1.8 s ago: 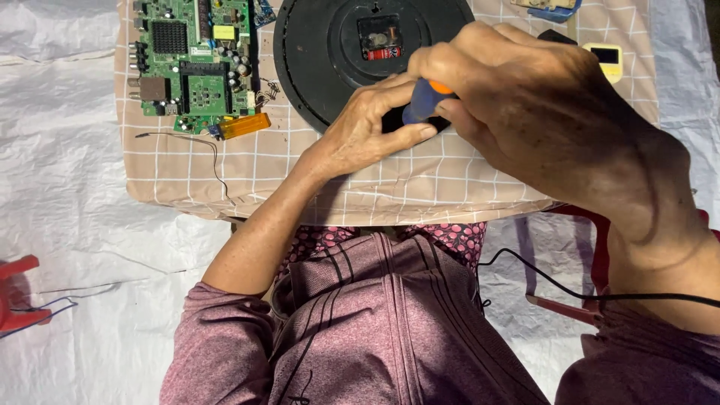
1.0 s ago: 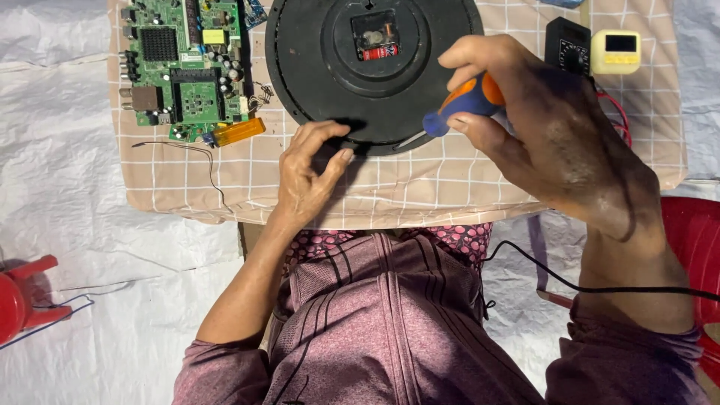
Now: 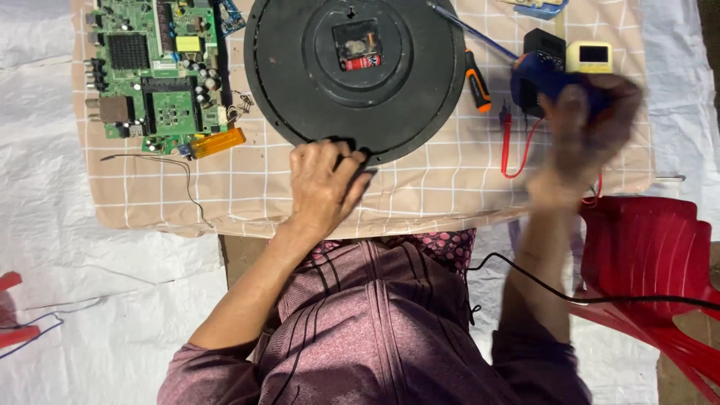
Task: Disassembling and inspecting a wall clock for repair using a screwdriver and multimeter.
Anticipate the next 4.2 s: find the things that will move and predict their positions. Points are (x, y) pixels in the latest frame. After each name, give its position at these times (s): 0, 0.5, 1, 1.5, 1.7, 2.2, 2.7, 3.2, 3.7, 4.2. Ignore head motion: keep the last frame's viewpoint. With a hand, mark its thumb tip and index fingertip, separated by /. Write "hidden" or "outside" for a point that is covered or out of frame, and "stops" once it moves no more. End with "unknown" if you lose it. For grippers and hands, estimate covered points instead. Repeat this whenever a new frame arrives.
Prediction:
round black wall clock with blue rim: (356, 54) (352, 51) (352, 51) (352, 51) (352, 51) (342, 57) (346, 54) (348, 65) (353, 86) (349, 66)
large blue screwdriver with orange cap: (529, 70) (493, 64) stops
left hand: (371, 172)/(359, 154) (393, 162)/(384, 151) (380, 152)/(375, 156) (358, 162)/(344, 159) (274, 133)/(247, 103) (264, 133)/(253, 115) (265, 121)/(246, 107) (269, 126)/(240, 107) (272, 159)/(265, 148) (249, 119)/(249, 113)
right hand: (573, 93)/(593, 88) (497, 87)/(509, 83) (492, 88)/(502, 77) (455, 111)/(450, 104) (439, 105)/(448, 96) (436, 98)/(445, 85) (434, 98)/(448, 98) (438, 86)/(455, 77) (448, 101)/(459, 85) (445, 151)/(453, 92)

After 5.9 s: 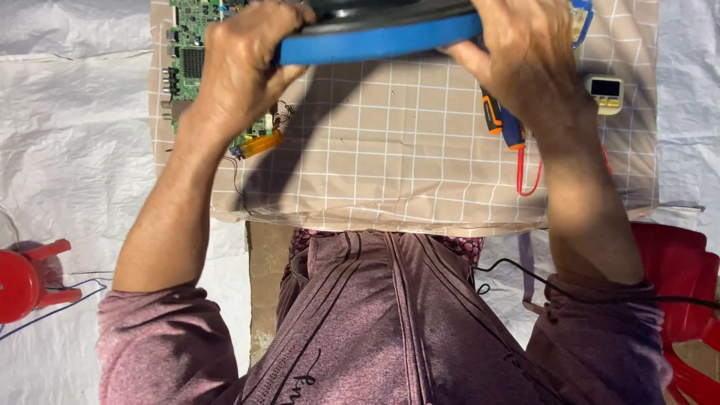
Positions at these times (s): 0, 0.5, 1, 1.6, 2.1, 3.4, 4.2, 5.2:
round black wall clock with blue rim: (380, 23) (386, 18) (391, 15) (371, 102) (368, 93) (374, 90) (380, 92) (391, 91)

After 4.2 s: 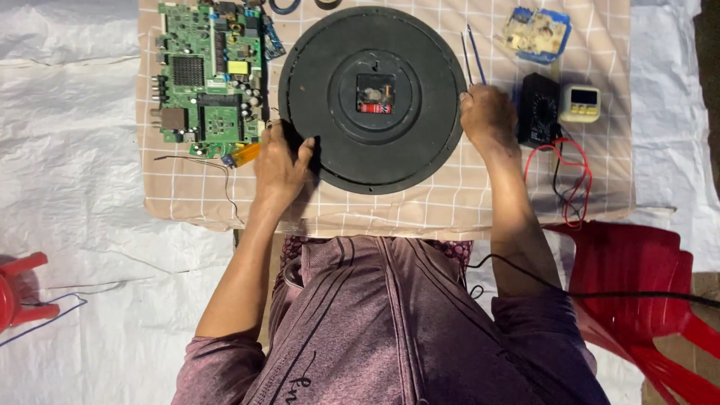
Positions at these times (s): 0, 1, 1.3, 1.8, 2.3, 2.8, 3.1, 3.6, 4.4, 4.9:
left hand: (310, 144)/(280, 125) (394, 178)/(386, 185) (392, 175)/(386, 183) (375, 180)/(373, 186) (425, 166)/(424, 171) (421, 165)/(420, 168) (419, 167)/(418, 169) (417, 167)/(414, 173) (417, 169)/(415, 177) (333, 206)/(335, 204)
right hand: (463, 92)/(470, 101) (461, 149)/(451, 153) (461, 151)/(452, 153) (464, 152)/(455, 149) (461, 155)/(450, 153) (458, 155)/(449, 154) (458, 155)/(449, 155) (459, 153)/(450, 153) (445, 145)/(442, 150) (446, 136)/(447, 148)

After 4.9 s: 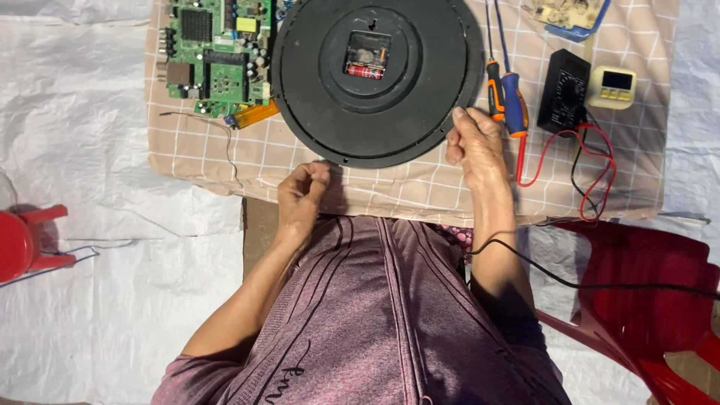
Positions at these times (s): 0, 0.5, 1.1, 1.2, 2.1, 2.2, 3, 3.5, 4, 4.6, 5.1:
round black wall clock with blue rim: (375, 64) (368, 60) (365, 53) (364, 54) (365, 58) (366, 59) (371, 59) (377, 50) (382, 54) (387, 55) (395, 54)
left hand: (328, 173)/(330, 172) (319, 165)/(321, 159) (331, 157)/(303, 132) (331, 158)/(301, 130) (331, 164)/(306, 137) (334, 162)/(308, 137) (289, 135)/(288, 127) (295, 131)/(291, 122) (353, 153)/(341, 135) (392, 158)/(380, 132) (399, 148)/(383, 147)
right hand: (455, 109)/(454, 122) (454, 105)/(460, 122) (450, 104)/(455, 123) (448, 107)/(453, 127) (454, 113)/(452, 128) (454, 113)/(452, 129) (456, 112)/(452, 128) (465, 90)/(463, 108) (464, 90)/(469, 111) (468, 95)/(462, 102) (484, 109)/(474, 116)

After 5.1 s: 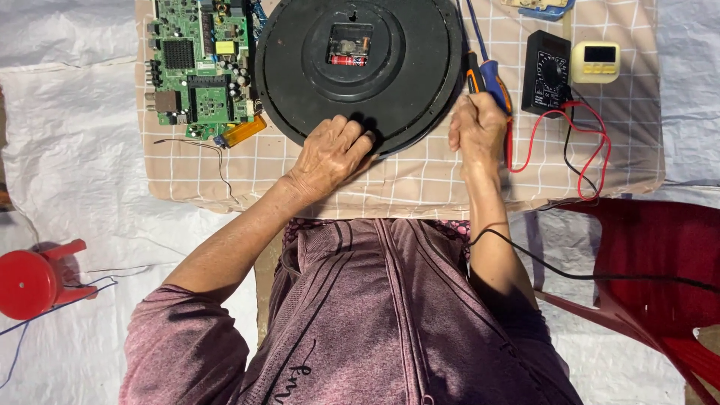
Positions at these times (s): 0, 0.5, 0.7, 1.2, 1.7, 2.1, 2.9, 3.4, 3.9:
round black wall clock with blue rim: (359, 56) (361, 54) (359, 54) (349, 57) (348, 61) (349, 59) (348, 63) (344, 64) (343, 66)
left hand: (378, 148)/(364, 148) (385, 138)/(373, 145) (382, 140)/(368, 146) (369, 143)/(358, 157) (360, 153)/(346, 158) (324, 163)/(310, 157) stops
right hand: (463, 99)/(455, 107) (426, 122)/(430, 114) (425, 125)/(431, 116) (442, 110)/(443, 104) (439, 106)/(432, 118) (440, 103)/(434, 114) (439, 109)/(431, 129) (494, 95)/(506, 77) (493, 88)/(506, 83)

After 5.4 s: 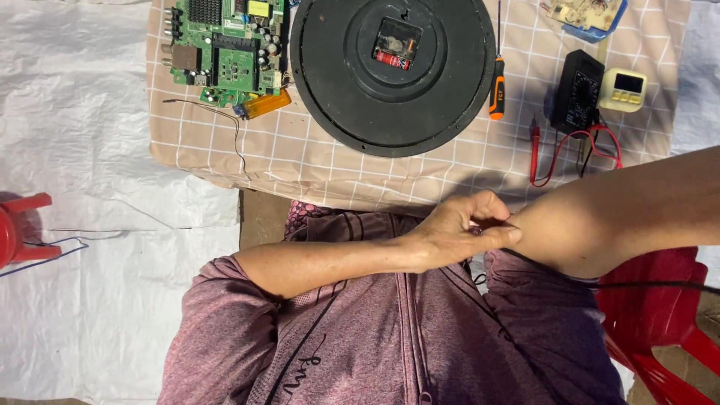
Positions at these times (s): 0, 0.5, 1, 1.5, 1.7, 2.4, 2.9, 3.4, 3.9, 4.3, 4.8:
large blue screwdriver with orange cap: hidden hidden (604, 93) (441, 124) (426, 119) (401, 125) (377, 124) (376, 119) (372, 102) (370, 116) (368, 107)
left hand: (517, 240)/(510, 222) (518, 237)/(523, 202) (380, 188)/(384, 188) (326, 162)/(326, 165) (325, 160)/(324, 164) (315, 150)/(315, 136) (312, 136)/(309, 118) (374, 140)/(388, 118) (383, 140)/(391, 128) (379, 132)/(394, 122) (372, 137)/(388, 133)

